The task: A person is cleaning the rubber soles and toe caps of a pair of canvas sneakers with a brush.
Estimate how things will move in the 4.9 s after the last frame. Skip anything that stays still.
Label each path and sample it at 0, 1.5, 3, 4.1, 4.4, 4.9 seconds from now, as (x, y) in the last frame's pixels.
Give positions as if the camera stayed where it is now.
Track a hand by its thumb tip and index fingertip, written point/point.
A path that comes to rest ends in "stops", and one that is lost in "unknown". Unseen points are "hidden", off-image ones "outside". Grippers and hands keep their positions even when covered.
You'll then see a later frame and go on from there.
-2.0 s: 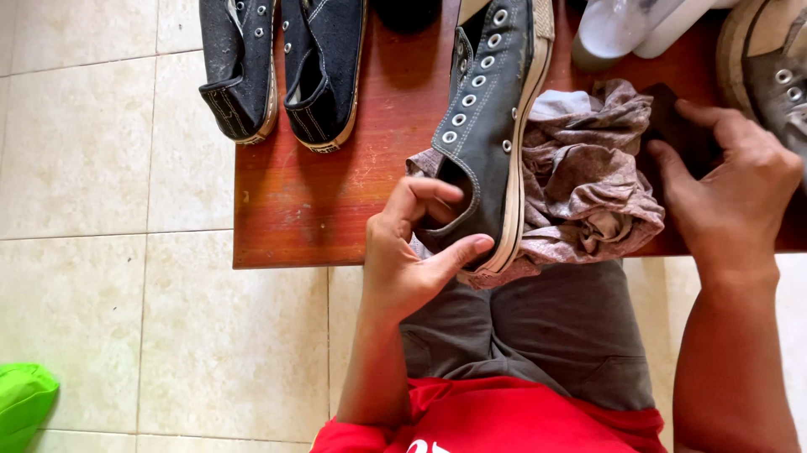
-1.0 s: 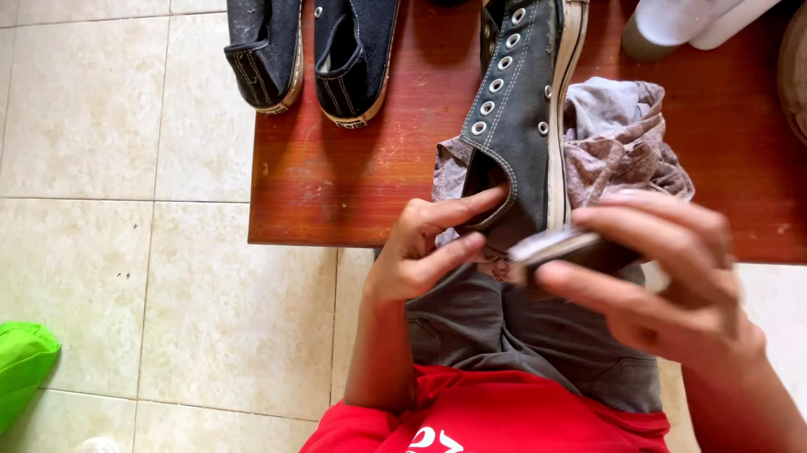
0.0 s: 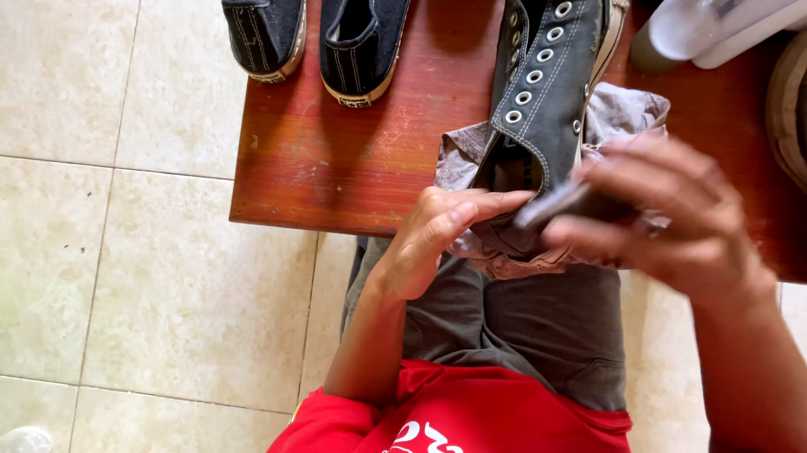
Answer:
black laceless Converse sneaker with white toe cap: (549, 111) (539, 114) (521, 96) (536, 95) (536, 107) (538, 97)
small dark scrubbing brush: (574, 205) (572, 187) (563, 169) (574, 151) (577, 152) (581, 145)
left hand: (465, 211)/(528, 199) (481, 210)/(519, 199) (480, 192)/(464, 223) (488, 184)/(481, 220) (495, 180)/(485, 216) (495, 173)/(476, 212)
right hand: (561, 230)/(536, 253) (583, 224)/(550, 231) (588, 203)/(541, 199) (601, 176)/(574, 138) (601, 176)/(578, 137) (600, 168)/(582, 128)

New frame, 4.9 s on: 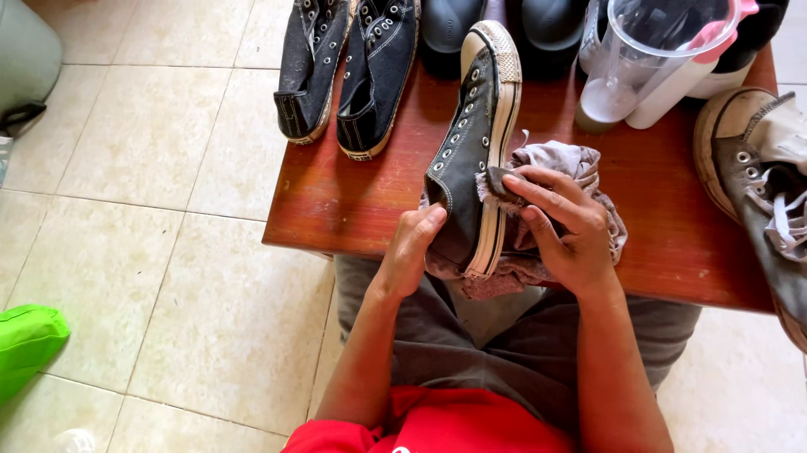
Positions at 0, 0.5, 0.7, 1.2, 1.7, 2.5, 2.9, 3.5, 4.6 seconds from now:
black laceless Converse sneaker with white toe cap: (477, 154) (471, 156) (471, 151) (469, 141) (461, 146) (459, 151) (463, 154) stops
small dark scrubbing brush: (508, 186) (496, 166) (484, 200) (475, 213) (491, 172) (472, 124) (478, 111) (459, 143) (464, 124)
left hand: (448, 206)/(440, 238) (437, 207)/(421, 230) (436, 197)/(459, 216) (434, 192)/(435, 228) (422, 203)/(451, 231) (468, 238)/(473, 183) (472, 239)/(476, 197) (475, 239)/(459, 225) (474, 237)/(463, 222)
right hand: (525, 203)/(507, 174) (521, 182)/(493, 182) (513, 198)/(489, 196) (509, 223)/(470, 228) (525, 188)/(495, 185) (511, 148)/(482, 141) (518, 138)/(491, 126) (520, 142)/(487, 123) (508, 139)/(511, 108)

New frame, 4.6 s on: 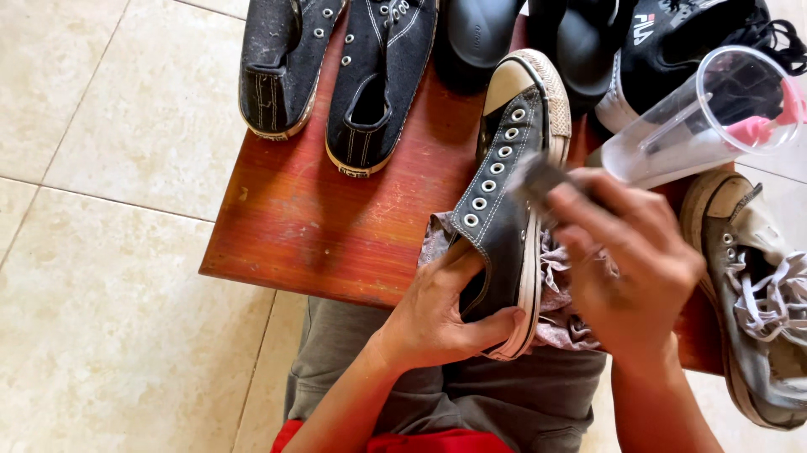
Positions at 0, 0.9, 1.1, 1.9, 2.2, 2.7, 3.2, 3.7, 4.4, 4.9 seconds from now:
black laceless Converse sneaker with white toe cap: (507, 204) (511, 192) (504, 202) (508, 205) (525, 207) (510, 207) stops
small dark scrubbing brush: (542, 185) (516, 227) (571, 163) (609, 157) (576, 194) (592, 214) (561, 238) (552, 248) stops
left hand: (512, 310)/(492, 284) (514, 316)/(509, 265) (511, 316)/(513, 253) (512, 313)/(512, 254) (530, 260)/(523, 198) (501, 237)/(507, 208) (494, 236)/(502, 209) (499, 235)/(509, 209) (503, 238)/(512, 203) (497, 239)/(507, 212)
right hand: (574, 206)/(595, 176) (553, 237)/(532, 226) (571, 198)/(577, 169) (588, 191)/(606, 163) (568, 221)/(594, 169) (586, 224)/(626, 173) (545, 234)/(548, 202) (561, 182)/(544, 168) (564, 167)/(562, 173) (537, 281)/(546, 218)

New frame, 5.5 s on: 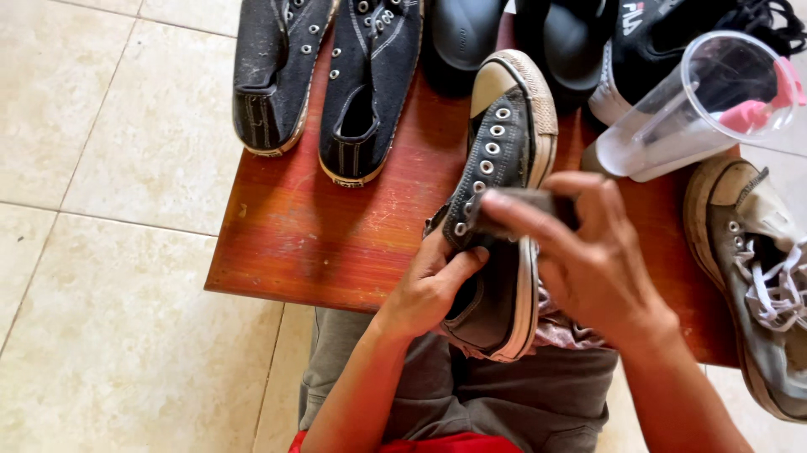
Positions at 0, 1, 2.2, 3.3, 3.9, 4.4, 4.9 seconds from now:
black laceless Converse sneaker with white toe cap: (502, 195) (497, 207) (515, 200) (513, 177) (512, 179) (503, 201) (506, 184)
small dark scrubbing brush: (523, 211) (529, 134) (554, 161) (573, 117) (577, 122) (536, 169) (573, 115)
left hand: (485, 245)/(503, 210) (489, 250)/(501, 222) (508, 197)/(534, 127) (492, 211)/(516, 125) (485, 204)/(509, 119) (474, 209)/(512, 120) (478, 206)/(513, 123)
right hand: (548, 242)/(496, 206) (540, 147)/(504, 137) (560, 171)/(543, 152) (568, 137)/(551, 118) (592, 143)/(574, 114) (535, 173)/(521, 163) (550, 146)/(555, 127)

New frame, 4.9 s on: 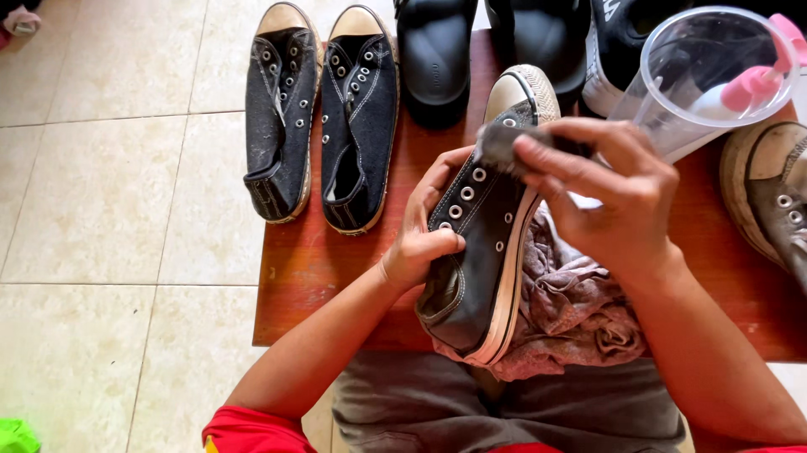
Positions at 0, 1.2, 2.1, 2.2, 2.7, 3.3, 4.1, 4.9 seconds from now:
black laceless Converse sneaker with white toe cap: (485, 216) (497, 224) (499, 225) (500, 223) (486, 216) (516, 211) (513, 187) (511, 183)
small dark scrubbing brush: (523, 148) (505, 199) (503, 196) (504, 197) (484, 196) (536, 184) (549, 122) (569, 99)
clear plastic cup: (694, 91) (716, 114) (779, 143) stops
left hand: (461, 243)/(483, 156) (491, 202)/(489, 159) (486, 202)/(482, 155) (486, 204)/(482, 154) (471, 202)/(464, 155) (524, 188)/(510, 137) (515, 203)/(512, 127) (501, 204)/(503, 134)
right hand: (522, 172)/(512, 160) (703, 139)/(724, 139) outside (782, 239)/outside (758, 232)/outside (586, 231)/(615, 150) (543, 141)/(535, 99) (572, 122)/(554, 80)

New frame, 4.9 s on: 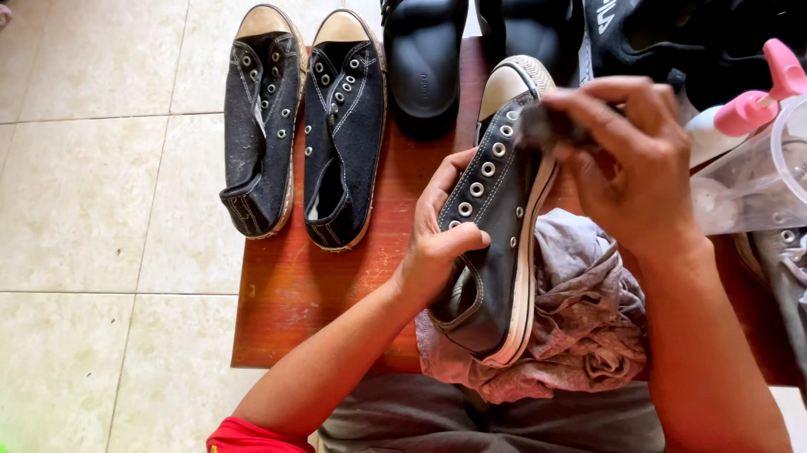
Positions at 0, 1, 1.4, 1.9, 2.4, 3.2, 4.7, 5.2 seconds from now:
black laceless Converse sneaker with white toe cap: (497, 211) (496, 218) (498, 222) (497, 220) (504, 219) (502, 222) (506, 224) (510, 229)
small dark scrubbing brush: (557, 126) (522, 164) (509, 180) (543, 124) (580, 110) (577, 112) (584, 111) (581, 122)
left hand: (486, 234)/(489, 159) (488, 238)/(492, 166) (489, 242)/(497, 172) (491, 243)/(492, 172) (497, 248)/(503, 172) (498, 248)/(502, 171) (507, 255)/(511, 169) (464, 169)/(485, 159)
right hand: (561, 149)/(542, 107) (525, 162)/(523, 127) (505, 191)/(501, 161) (527, 151)/(526, 122) (566, 122)/(576, 84) (563, 119)/(579, 86) (569, 121)/(580, 85) (571, 124)/(577, 89)

